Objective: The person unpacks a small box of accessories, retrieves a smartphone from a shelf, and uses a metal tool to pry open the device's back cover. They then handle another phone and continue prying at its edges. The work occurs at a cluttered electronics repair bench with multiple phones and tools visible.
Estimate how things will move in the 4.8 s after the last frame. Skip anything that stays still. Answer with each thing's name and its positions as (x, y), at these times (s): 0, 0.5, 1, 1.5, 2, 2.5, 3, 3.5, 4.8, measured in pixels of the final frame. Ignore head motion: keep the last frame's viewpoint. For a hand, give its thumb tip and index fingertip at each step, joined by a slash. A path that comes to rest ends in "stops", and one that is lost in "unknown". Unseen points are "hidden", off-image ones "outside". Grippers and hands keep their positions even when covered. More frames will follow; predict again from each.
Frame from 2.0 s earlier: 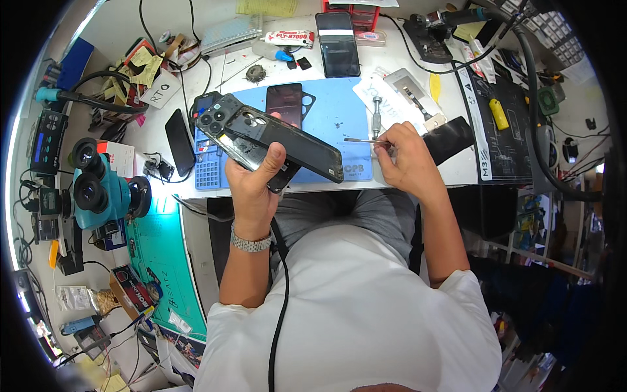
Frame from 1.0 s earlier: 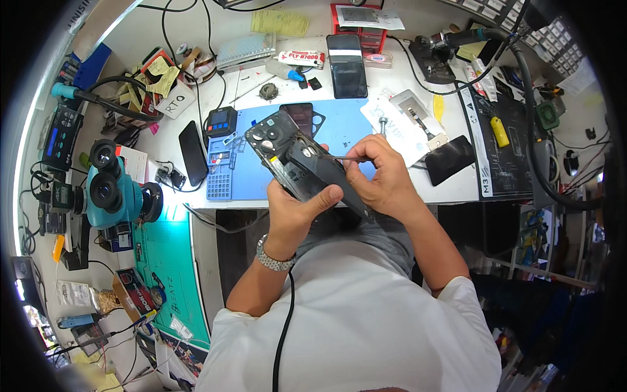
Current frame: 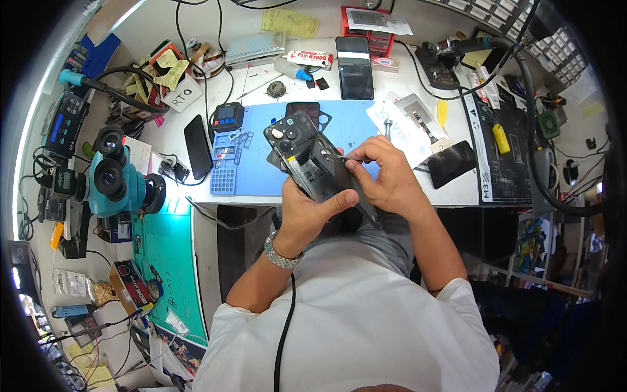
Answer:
black smartphone body: (307, 165) (309, 166) (308, 164) (292, 162) (238, 178) (244, 182) (192, 232) (142, 282) (147, 292)
black phone back cover: (341, 176) (344, 178) (343, 179) (333, 168) (279, 176) (285, 181) (219, 224) (160, 277) (158, 281)
thin metal pry tool: (353, 159) (353, 159) (355, 157) (380, 146) (371, 138) (363, 135) (363, 135) hidden hidden
left hand: (357, 195)/(340, 157) (359, 199)/(344, 160) (353, 191)/(340, 154) (331, 172)/(318, 142) (261, 181)/(251, 145) (283, 191)/(271, 152) (222, 237)/(201, 200) (157, 284)/(144, 261) (155, 290)/(148, 272)
right hand: (351, 165)/(354, 162) (353, 165)/(357, 164) (356, 164)/(359, 162) (381, 152)/(382, 149) (380, 144)/(375, 136) (346, 165)/(348, 162) (360, 151)/(365, 147) (220, 218)/(216, 218) (159, 254)/(160, 251)

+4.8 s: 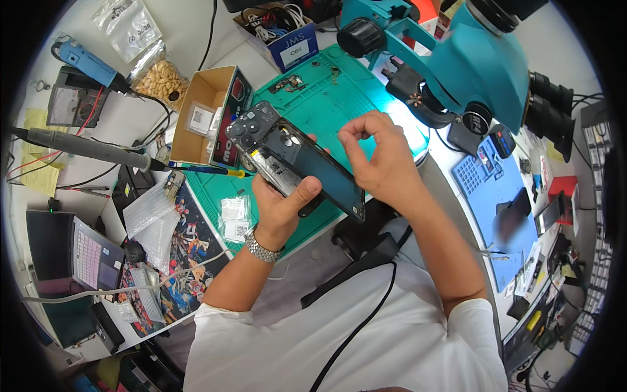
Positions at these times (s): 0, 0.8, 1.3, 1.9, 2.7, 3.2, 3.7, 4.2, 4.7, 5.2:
black smartphone body: (272, 160) (290, 158) (292, 158) (294, 159) (293, 160) (235, 148) (233, 150) (249, 148) (265, 146) (291, 147)
black phone back cover: (316, 170) (331, 176) (333, 177) (334, 177) (335, 181) (273, 156) (258, 157) (245, 156) (305, 159) (327, 136)
left hand: (313, 182)/(296, 135) (343, 201)/(319, 144) (343, 198)/(322, 144) (340, 195)/(326, 145) (332, 186)/(325, 144) (240, 149)/(263, 112) (210, 149)/(248, 108) (187, 155)/(234, 105) (302, 156)/(289, 125) (330, 178)/(323, 135)
right hand: (341, 137)/(343, 136) (340, 159)/(343, 154) (341, 158)/(344, 157) (342, 161)/(345, 156) (351, 158)/(352, 158) (357, 157)/(358, 153) (365, 181)/(361, 180) (360, 193)/(357, 191) (321, 209)/(330, 185) (355, 164)/(351, 149)

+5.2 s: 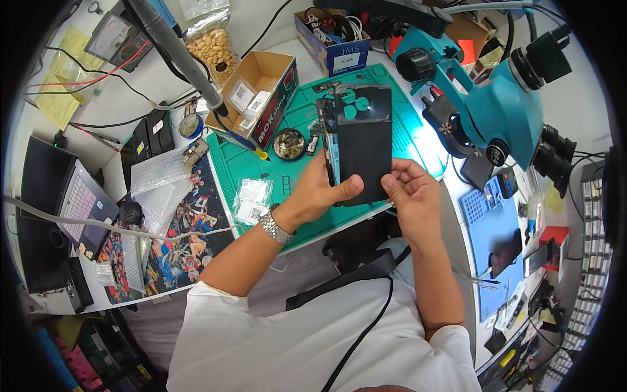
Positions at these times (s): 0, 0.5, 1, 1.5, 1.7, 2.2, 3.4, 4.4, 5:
black smartphone body: (330, 147) (350, 157) (357, 173) (361, 178) (325, 142) (329, 138) (485, 307) (493, 308) (495, 308)
black phone back cover: (363, 146) (350, 157) (357, 173) (361, 178) (325, 142) (335, 139) (484, 309) (495, 308) (496, 307)
left hand: (364, 182)/(358, 145) (357, 164)/(365, 155) (363, 173)/(376, 171) (368, 184)/(375, 180) (334, 140)/(347, 143) (335, 158)/(340, 148) (462, 306)/(475, 298) (483, 306)/(488, 298) (485, 306)/(485, 300)
right hand: (381, 177)/(381, 163) (364, 182)/(368, 172) (390, 132)/(388, 125) (395, 127)/(387, 131) (389, 150)/(386, 145) (375, 211)/(374, 205) (492, 321)/(501, 328) (492, 313)/(498, 310) (493, 313)/(502, 310)

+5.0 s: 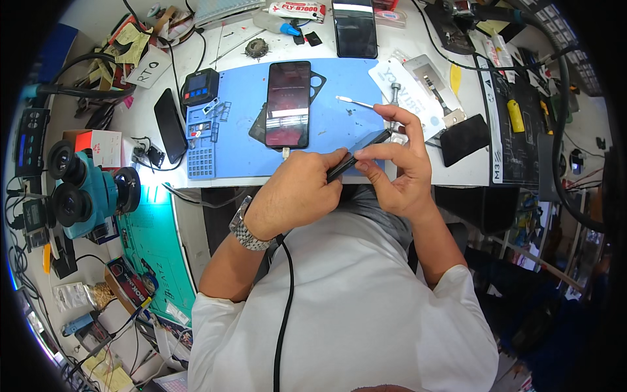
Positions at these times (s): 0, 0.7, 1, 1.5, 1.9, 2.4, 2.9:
black smartphone body: (357, 157) (357, 155) (359, 157) (346, 156) (351, 168) (353, 175) (351, 204)
black phone back cover: (357, 154) (357, 153) (359, 154) (346, 154) (351, 165) (353, 172) (353, 197)
left hand: (334, 181)/(344, 161) (335, 179)/(342, 164) (338, 181)/(348, 154) (332, 180)/(341, 168) (338, 192)/(350, 179) (338, 194)/(349, 173) (340, 186)/(358, 187)
right hand: (362, 166)/(358, 156) (363, 162)/(361, 152) (364, 162)/(368, 161) (394, 120)/(390, 112) (379, 139)/(370, 137) (364, 168)/(360, 162) (378, 185)/(376, 172)

